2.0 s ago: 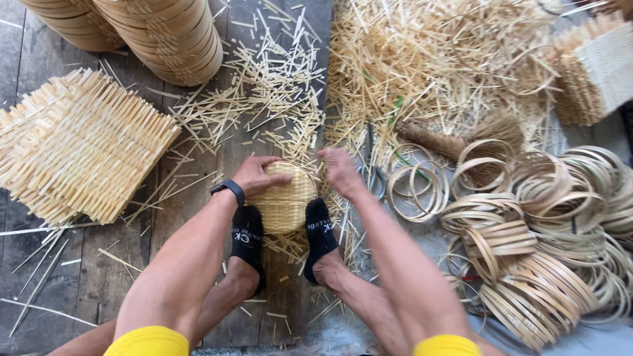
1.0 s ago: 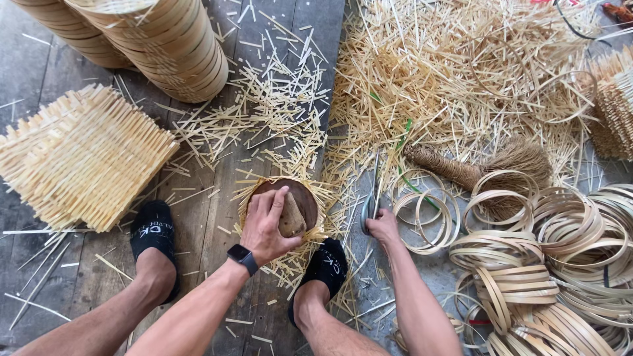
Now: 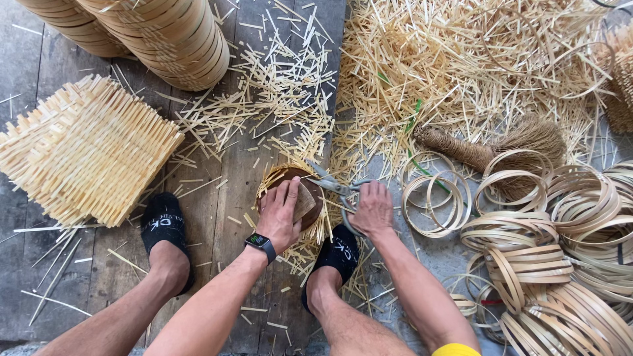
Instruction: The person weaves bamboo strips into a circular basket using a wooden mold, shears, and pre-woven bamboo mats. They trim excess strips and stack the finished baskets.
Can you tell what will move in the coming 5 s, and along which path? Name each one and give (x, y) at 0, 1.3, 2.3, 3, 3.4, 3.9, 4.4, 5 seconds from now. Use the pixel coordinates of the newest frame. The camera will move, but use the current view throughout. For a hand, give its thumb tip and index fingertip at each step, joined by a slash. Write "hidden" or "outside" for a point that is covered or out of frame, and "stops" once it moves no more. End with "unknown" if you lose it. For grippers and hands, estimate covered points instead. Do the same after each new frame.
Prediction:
round wooden mold with block handle: (294, 199) (293, 209) (292, 211) (287, 211) (288, 213) (288, 216) (285, 219) (294, 221)
metal shears: (340, 189) (333, 193) (332, 195) (331, 194) (334, 196) (337, 200) (335, 202) (378, 180)
round woven bamboo basket: (292, 200) (293, 209) (291, 211) (286, 211) (288, 212) (287, 215) (284, 219) (293, 219)
left hand: (297, 222)/(295, 176) (293, 233)/(304, 183) (281, 230)/(304, 191) (301, 234)/(281, 184) (284, 240)/(299, 193) (280, 249)/(306, 204) (267, 240)/(309, 216) (290, 181)/(283, 176)
right hand: (350, 200)/(364, 198) (355, 201)/(364, 194) (354, 202)/(362, 199) (351, 204)/(362, 197) (355, 207)/(365, 200) (363, 205)/(369, 205) (356, 204)/(364, 204) (334, 215)/(336, 210)

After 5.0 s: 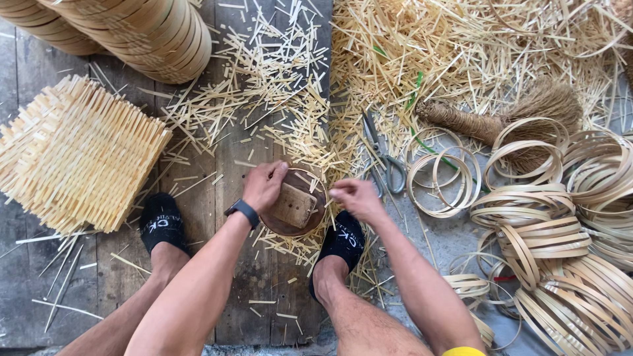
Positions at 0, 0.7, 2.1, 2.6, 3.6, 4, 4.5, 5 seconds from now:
round wooden mold with block handle: (293, 202) (293, 202) (292, 193) (304, 187) (314, 222) (319, 221) stops
round woven bamboo basket: (292, 202) (294, 202) (292, 194) (298, 179) (250, 174) (213, 5) outside outside
left hand: (286, 163)/(279, 158) (297, 167)/(294, 166) (282, 212)/(283, 211) (278, 188)/(283, 174) (287, 189)/(281, 169) (188, 84)/(215, 65) outside outside
right hand: (335, 195)/(336, 189) (323, 196)/(327, 200) (324, 203)/(320, 208) (296, 200)/(313, 184) (325, 228)/(327, 206) (333, 224)/(329, 204) stops

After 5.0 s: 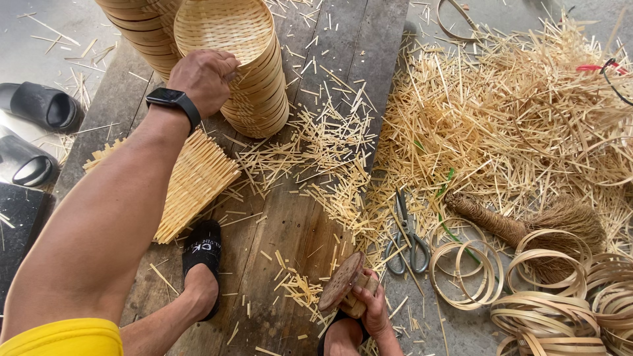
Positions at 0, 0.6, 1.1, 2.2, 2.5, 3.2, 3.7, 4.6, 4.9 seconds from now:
round wooden mold with block handle: (345, 284) (328, 256) (319, 243) hidden hidden hidden hidden hidden hidden
thin bamboo hoop: (461, 274) (461, 274) (461, 274) (461, 274) (461, 274) (461, 274) (461, 274) (472, 270) outside
left hand: (232, 71)/(238, 74) (310, 229)/(316, 238) (220, 204)/(207, 171) (304, 273)/(306, 254) (284, 237)/(277, 228) (286, 235)/(262, 213) (306, 272)/(303, 274) (369, 301)/(365, 280) (377, 309)/(383, 296)
right hand: (360, 288)/(356, 272) (358, 256)/(337, 241) (343, 256)/(338, 258) (350, 250)/(351, 246) (346, 253)/(349, 246) (349, 249)/(352, 244) (352, 248)/(355, 242) (459, 267)/(454, 255) (403, 312)/(409, 297)

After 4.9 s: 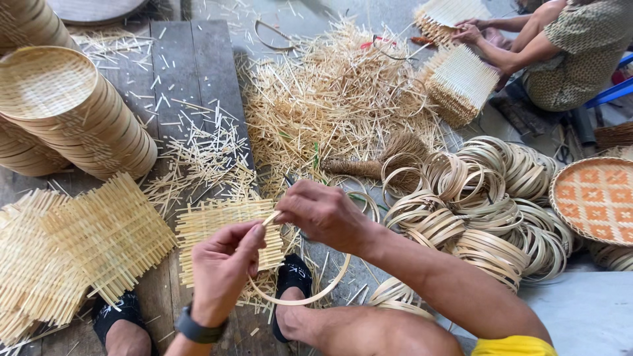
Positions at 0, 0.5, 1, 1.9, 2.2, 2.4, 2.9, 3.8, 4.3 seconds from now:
thin bamboo hoop: (299, 257) (267, 298) (220, 246) (218, 237) (228, 237) (230, 237) (233, 238) (230, 238) (228, 239)
left hand: (255, 226)/(262, 221) (188, 218)/(206, 261) (156, 215)/(163, 225) (176, 219)/(179, 224) (194, 235)/(191, 231) (194, 239)/(191, 234) (200, 241)/(195, 237) (198, 242)/(192, 239) (208, 214)/(209, 209)
right hand: (274, 220)/(273, 208) (211, 259)/(223, 254) (259, 192)/(251, 211) (255, 218)/(253, 218) (259, 227)/(261, 218) (261, 228)/(260, 220) (263, 226)/(263, 220) (262, 228)/(263, 222) (231, 278)/(217, 222)

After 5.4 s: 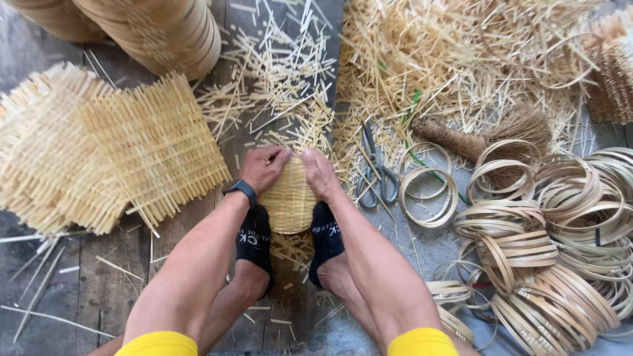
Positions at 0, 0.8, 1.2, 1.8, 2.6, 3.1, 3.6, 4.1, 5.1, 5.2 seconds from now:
round wooden mold with block handle: hidden (279, 210) (284, 197) (293, 199) (295, 203) (291, 198) (289, 198) (289, 203) (285, 209) (285, 209)
metal shears: (374, 168) (372, 172) (370, 179) (334, 194) (334, 189) (335, 191) (336, 187) (330, 186) stops
woven bamboo mat: (289, 194) (282, 209) (284, 195) (294, 198) (296, 201) (291, 198) (289, 198) (289, 203) (285, 209) (286, 210)
left hand: (290, 151)/(289, 152) (273, 244)/(261, 222) (301, 219)/(275, 175) (300, 221)/(287, 178) (293, 224)/(309, 181) (303, 220)/(296, 172) (302, 224)/(299, 178) (301, 224)/(287, 176) (284, 237)/(306, 193) (287, 238)/(305, 193)
right hand: (306, 148)/(305, 164) (369, 201)/(382, 187) (364, 207)/(367, 197) (354, 205)/(361, 207) (355, 190)/(359, 192) (354, 193)/(361, 194) (356, 193)/(365, 191) (355, 196)/(361, 191) (354, 195)/(360, 193) (346, 198)/(359, 192)

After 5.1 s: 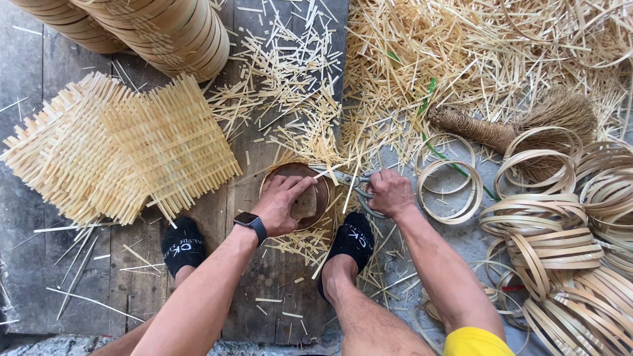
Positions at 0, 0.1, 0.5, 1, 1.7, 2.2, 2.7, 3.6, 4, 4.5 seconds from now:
round wooden mold with block handle: (297, 197) (297, 197) (291, 192) (297, 195) (306, 202) (310, 204) (310, 204) (307, 191) (326, 178) (334, 188)
metal shears: (350, 181) (350, 179) (350, 179) (352, 180) (398, 163) stops
woven bamboo mat: (296, 197) (296, 197) (290, 192) (296, 195) (306, 202) (312, 203) (309, 202) (306, 192) (316, 167) (331, 172)
thin bamboo hoop: hidden hidden hidden hidden hidden (312, 203) (309, 202) (306, 192) (316, 167) (331, 172)
left hand: (294, 224)/(316, 181) (297, 225)/(316, 181) (307, 222)/(298, 173) (299, 224)/(310, 183) (316, 203)/(292, 167) (311, 172)/(304, 168) (277, 187)/(272, 185) (292, 213)/(293, 210) (297, 198)/(292, 181) (320, 166)/(316, 161)
right hand: (373, 185)/(379, 182) (364, 188)/(377, 182) (369, 181)/(376, 180) (366, 186)/(379, 183) (388, 184)/(412, 181) (338, 192)/(339, 193) (337, 208)/(339, 204) (332, 207)/(333, 207) (371, 180)/(339, 185) (323, 211)/(355, 188)

